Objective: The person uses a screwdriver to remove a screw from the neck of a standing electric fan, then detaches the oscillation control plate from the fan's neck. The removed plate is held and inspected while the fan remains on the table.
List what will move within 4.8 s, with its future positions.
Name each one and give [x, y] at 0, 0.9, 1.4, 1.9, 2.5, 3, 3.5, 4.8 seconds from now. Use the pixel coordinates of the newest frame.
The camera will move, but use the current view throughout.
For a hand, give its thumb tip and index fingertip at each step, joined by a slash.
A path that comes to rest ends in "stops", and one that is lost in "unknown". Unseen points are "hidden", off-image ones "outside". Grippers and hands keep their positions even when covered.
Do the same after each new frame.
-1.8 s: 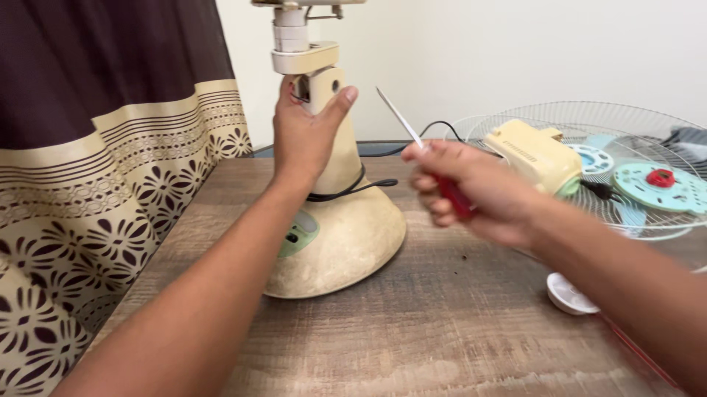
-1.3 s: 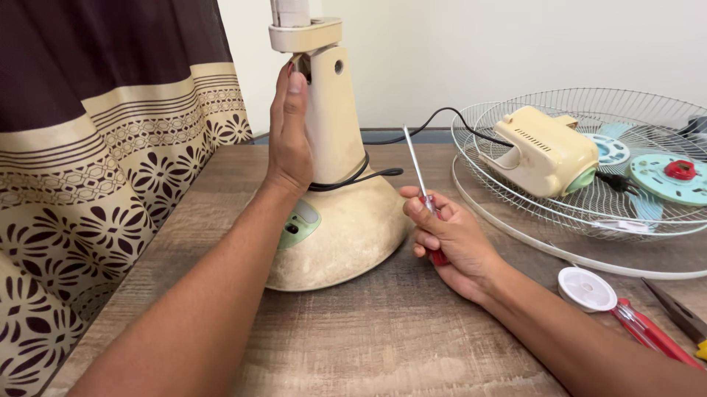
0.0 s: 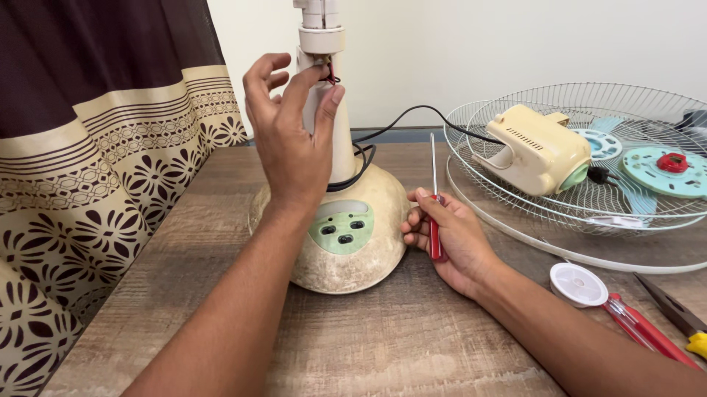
left hand: [346, 91]/[325, 78] [341, 72]/[267, 30] [303, 60]/[288, 47] [325, 66]/[288, 36] [340, 79]/[295, 38] [332, 72]/[299, 39] [330, 79]/[296, 40] [372, 75]/[278, 28]

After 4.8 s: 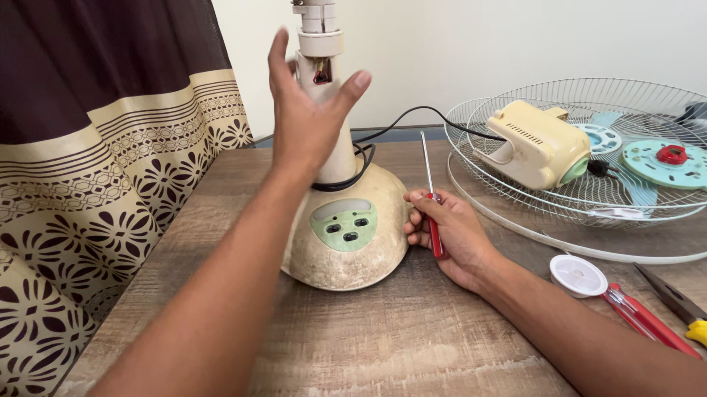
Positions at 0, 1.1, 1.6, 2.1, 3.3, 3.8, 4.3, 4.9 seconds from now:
red-handled screwdriver: [431, 194] [429, 192] [430, 193] [428, 195] [426, 197] [425, 195] [411, 193] [407, 192]
left hand: [367, 76]/[275, 35] [352, 35]/[336, 20] [342, 69]/[308, 12] [330, 47]/[316, 36] [320, 72]/[295, 28] [309, 11]/[322, 33] [329, 107]/[303, 79] [336, 119]/[317, 73]

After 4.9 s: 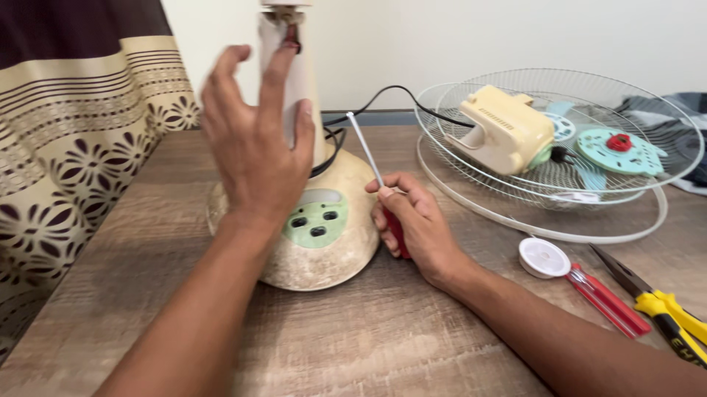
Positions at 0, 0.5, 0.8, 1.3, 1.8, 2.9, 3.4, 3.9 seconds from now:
cream electric fan stand: [303, 154] [303, 152] [302, 151] [293, 146] [293, 152] [292, 150] [287, 151] [282, 153]
left hand: [305, 104]/[284, 49] [301, 74]/[276, 47] [302, 63]/[279, 51] outside outside/[306, 11] outside unknown

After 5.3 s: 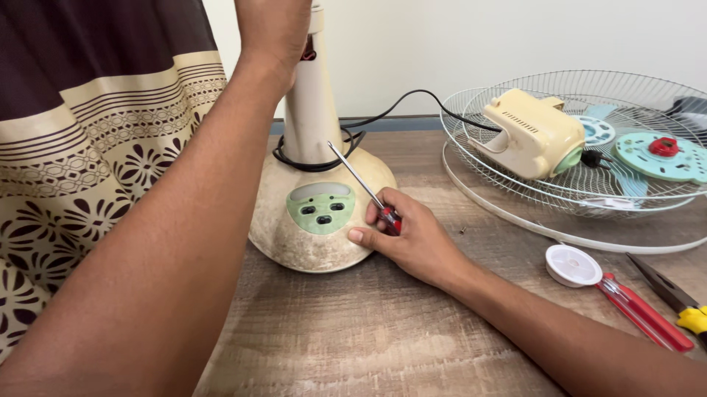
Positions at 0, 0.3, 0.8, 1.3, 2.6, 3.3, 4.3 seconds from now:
red-handled screwdriver: [378, 203] [377, 204] [378, 205] [377, 206] [461, 128] [652, 143] [456, 141]
light blue plate with red hub: [663, 153] [663, 153] [663, 153] [663, 153] hidden [640, 155] [410, 156]
left hand: outside outside outside outside [313, 139]/[275, 104] [305, 139]/[276, 111] [419, 176]/[407, 156]
right hand: [349, 234]/[371, 227] [350, 234]/[370, 229] [352, 234]/[368, 230] [354, 233]/[368, 230] [450, 152]/[453, 151] [647, 166]/[656, 141] [422, 150]/[427, 143]

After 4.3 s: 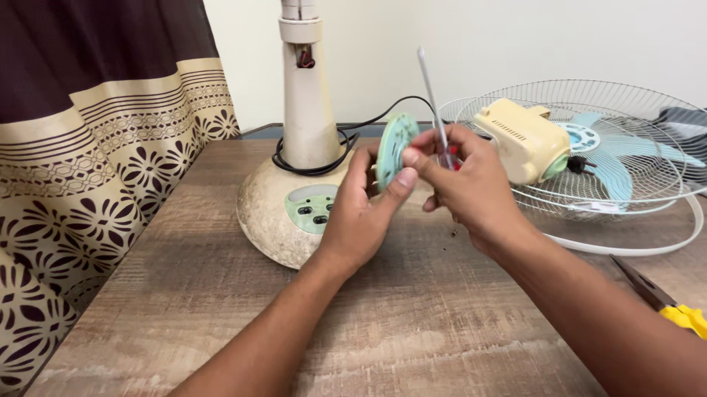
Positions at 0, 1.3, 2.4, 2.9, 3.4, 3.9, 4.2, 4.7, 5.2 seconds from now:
red-handled screwdriver: [444, 143] [446, 184] [444, 183] stops
light blue plate with red hub: [397, 154] [403, 180] [406, 191] [408, 191] [416, 192] stops
left hand: [409, 176]/[399, 158] [396, 170]/[394, 152] [396, 170]/[403, 170] [395, 169]/[404, 171] [399, 168]/[400, 168] stops
right hand: [412, 152]/[417, 145] [428, 183]/[418, 185] [421, 183]/[418, 188] stops

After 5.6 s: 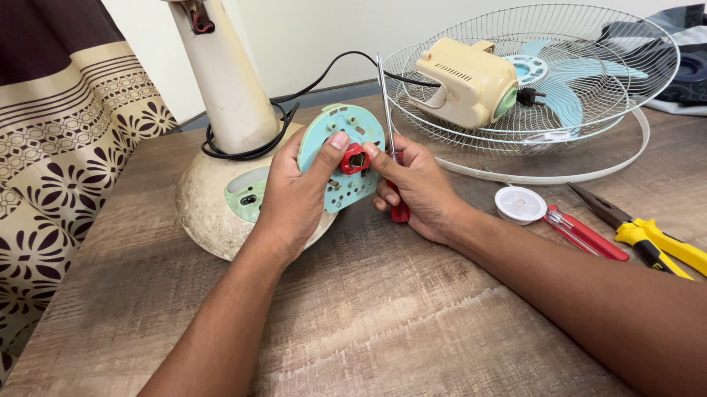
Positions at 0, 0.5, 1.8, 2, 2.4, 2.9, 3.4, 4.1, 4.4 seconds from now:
red-handled screwdriver: [391, 142] [391, 143] [394, 145] [397, 144] [355, 64] outside outside outside outside
light blue plate with red hub: [347, 159] [346, 159] [350, 160] [350, 152] [274, 67] outside outside outside outside
left hand: [339, 134]/[349, 135] [337, 135]/[349, 138] [338, 138]/[350, 134] [335, 140]/[337, 132] [235, 83]/[232, 67] outside outside outside outside
right hand: [371, 148]/[367, 155] [371, 148]/[363, 153] [372, 150]/[368, 159] [374, 142]/[368, 155] [321, 63]/[315, 77] outside outside outside outside

